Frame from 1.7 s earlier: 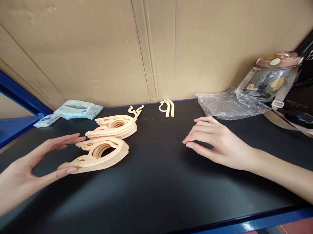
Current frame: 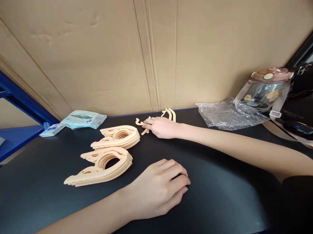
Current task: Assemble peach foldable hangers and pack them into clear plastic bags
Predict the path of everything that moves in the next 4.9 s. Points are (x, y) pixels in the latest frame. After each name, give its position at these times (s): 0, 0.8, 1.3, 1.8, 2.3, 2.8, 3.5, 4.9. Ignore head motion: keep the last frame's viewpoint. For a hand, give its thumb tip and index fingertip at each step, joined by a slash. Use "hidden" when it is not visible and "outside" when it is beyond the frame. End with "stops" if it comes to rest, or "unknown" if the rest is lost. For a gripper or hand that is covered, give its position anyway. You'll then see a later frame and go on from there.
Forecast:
peach hanger hook: (163, 114) (163, 114) (163, 114) (167, 123) (183, 146) (184, 146) (182, 159) (168, 157)
long peach hanger arm: (170, 114) (170, 114) (170, 114) (175, 122) (187, 136) (186, 135) (184, 143) (187, 136)
long peach hanger arm: (174, 114) (174, 114) (174, 114) (178, 119) (188, 133) (187, 132) (184, 139) (187, 133)
small peach hanger clip: (141, 124) (150, 156) (148, 155) (143, 147) (152, 142) (163, 139) (156, 141) (156, 139)
small peach hanger clip: (146, 129) (167, 150) (164, 150) (164, 144) (170, 147) (169, 142) (162, 140) (162, 141)
left hand: (185, 188)/(187, 186) (180, 173)/(181, 175) (167, 168)/(170, 159) (163, 159)/(164, 154) (159, 155)/(166, 152) (159, 154)/(165, 151) (181, 177)/(187, 159) (164, 156)/(160, 143)
right hand: (151, 129)/(142, 126) (177, 166)/(170, 168) (175, 133)/(168, 126) (174, 134)/(172, 128) (195, 146)/(192, 147) (192, 153)/(190, 153) (193, 161)/(183, 149) (195, 148)/(186, 140)

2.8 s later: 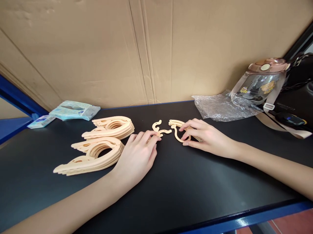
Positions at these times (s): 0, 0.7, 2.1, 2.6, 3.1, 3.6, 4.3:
peach hanger hook: (177, 135) (174, 147) (159, 146) (159, 146) (159, 146) (181, 156) (182, 121)
long peach hanger arm: (179, 125) (177, 133) (181, 127) (182, 127) (183, 128) (177, 147) (187, 158)
long peach hanger arm: (181, 122) (177, 129) (181, 123) stops
small peach hanger clip: (156, 129) (149, 131) stops
small peach hanger clip: (162, 132) (155, 131) (155, 131) (154, 128) stops
left hand: (152, 145)/(159, 142) (173, 165)/(180, 148) (157, 146)/(154, 134) (153, 143)/(154, 134) (169, 158)/(164, 142) (170, 156)/(166, 157) (160, 151)/(169, 150)
right hand: (185, 143)/(183, 143) (186, 150)/(176, 139) (188, 138)/(180, 131) (188, 137)/(178, 128) (187, 137)/(177, 128) (185, 161)/(176, 156) (193, 128)/(191, 134)

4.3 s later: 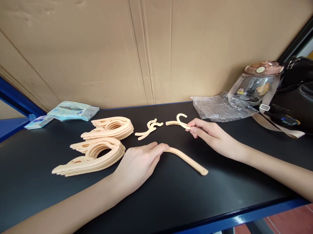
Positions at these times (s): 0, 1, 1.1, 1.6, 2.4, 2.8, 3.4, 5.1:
peach hanger hook: (181, 122) (186, 131) (186, 132) (186, 135) (185, 137) (187, 133) (188, 132) (175, 126)
long peach hanger arm: (186, 158) (162, 169) (162, 171) (166, 167) (171, 165) (172, 164) (173, 163) (163, 150)
left hand: (159, 151)/(169, 151) (162, 172)/(175, 160) (162, 172)/(176, 161) (170, 171)/(184, 159) (168, 168)/(185, 159) (162, 167)/(183, 155) (161, 168)/(184, 153) (162, 153)/(166, 141)
right hand: (191, 128)/(190, 135) (186, 139)/(184, 140) (185, 142)/(185, 140) (185, 140)/(179, 135) (184, 143)/(181, 139) (184, 140)/(185, 135) (183, 141)/(188, 137) unknown

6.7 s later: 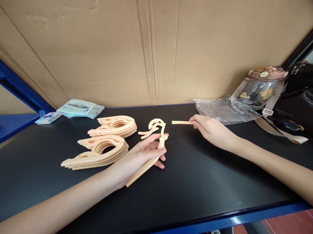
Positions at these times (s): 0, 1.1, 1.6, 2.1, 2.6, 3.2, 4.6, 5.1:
peach hanger hook: (162, 126) (169, 133) (171, 136) (171, 135) (168, 131) stops
long peach hanger arm: (148, 166) (145, 174) (145, 175) (148, 177) (149, 170) (148, 170) (150, 172) (151, 172)
long peach hanger arm: (186, 122) (185, 151) (184, 149) (184, 151) (184, 153) (182, 154) (183, 150) (181, 157)
left hand: (167, 147)/(169, 138) (170, 145)/(178, 148) (172, 152)/(178, 153) (174, 154)/(175, 157) (169, 144)/(173, 144) (169, 144)/(173, 143) (172, 148)/(176, 147) (172, 146)/(175, 146)
right hand: (193, 122)/(192, 127) (184, 154)/(201, 153) (183, 154)/(193, 150) (182, 156)/(191, 153) (181, 155)/(197, 155) (181, 154)/(198, 158) (186, 142)/(183, 133) (184, 170)/(175, 164)

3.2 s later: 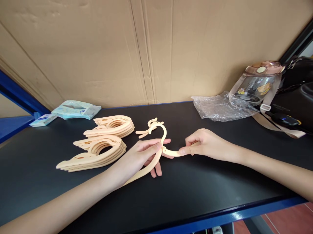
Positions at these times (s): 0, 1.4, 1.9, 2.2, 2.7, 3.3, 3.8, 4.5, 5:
peach hanger hook: (164, 130) (165, 131) (164, 130) (162, 130) (164, 131) (179, 122) (179, 122) (180, 125) (180, 125)
long peach hanger arm: (145, 170) (148, 172) (148, 171) (150, 172) (160, 162) (174, 153) (179, 145) (180, 146) (176, 146)
long peach hanger arm: (179, 153) (181, 149) (178, 156) (167, 132) (169, 132) (184, 120) (182, 120) (183, 121) (184, 122)
left hand: (166, 143)/(170, 141) (170, 147)/(174, 146) (169, 145)/(173, 144) (169, 148)/(167, 168) (175, 165)/(180, 152) (167, 157)/(169, 155) (162, 149)/(165, 146) (156, 145)/(155, 134) (156, 145)/(156, 132)
right hand: (179, 153)/(196, 156) (183, 140)/(180, 131) (182, 169)/(173, 162) (179, 165)/(166, 146) (176, 166)/(168, 151) (187, 131)/(189, 132) (189, 127)/(183, 124) (189, 128)/(184, 126) (182, 148)/(177, 148)

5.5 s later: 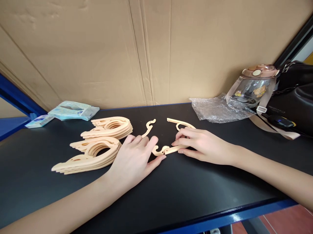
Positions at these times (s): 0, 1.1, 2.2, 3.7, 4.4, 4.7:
peach hanger hook: (179, 125) (176, 123) (177, 122) (173, 132) stops
long peach hanger arm: (176, 148) (178, 151) (178, 156) stops
small peach hanger clip: (156, 151) (161, 155) (161, 162) (161, 169) stops
left hand: (161, 153)/(154, 146) (165, 157)/(153, 165) (168, 167)/(154, 171) (166, 168)/(155, 170) stops
right hand: (181, 151)/(175, 149) (179, 156)/(175, 156) (180, 162)/(176, 160) (180, 163)/(175, 162) stops

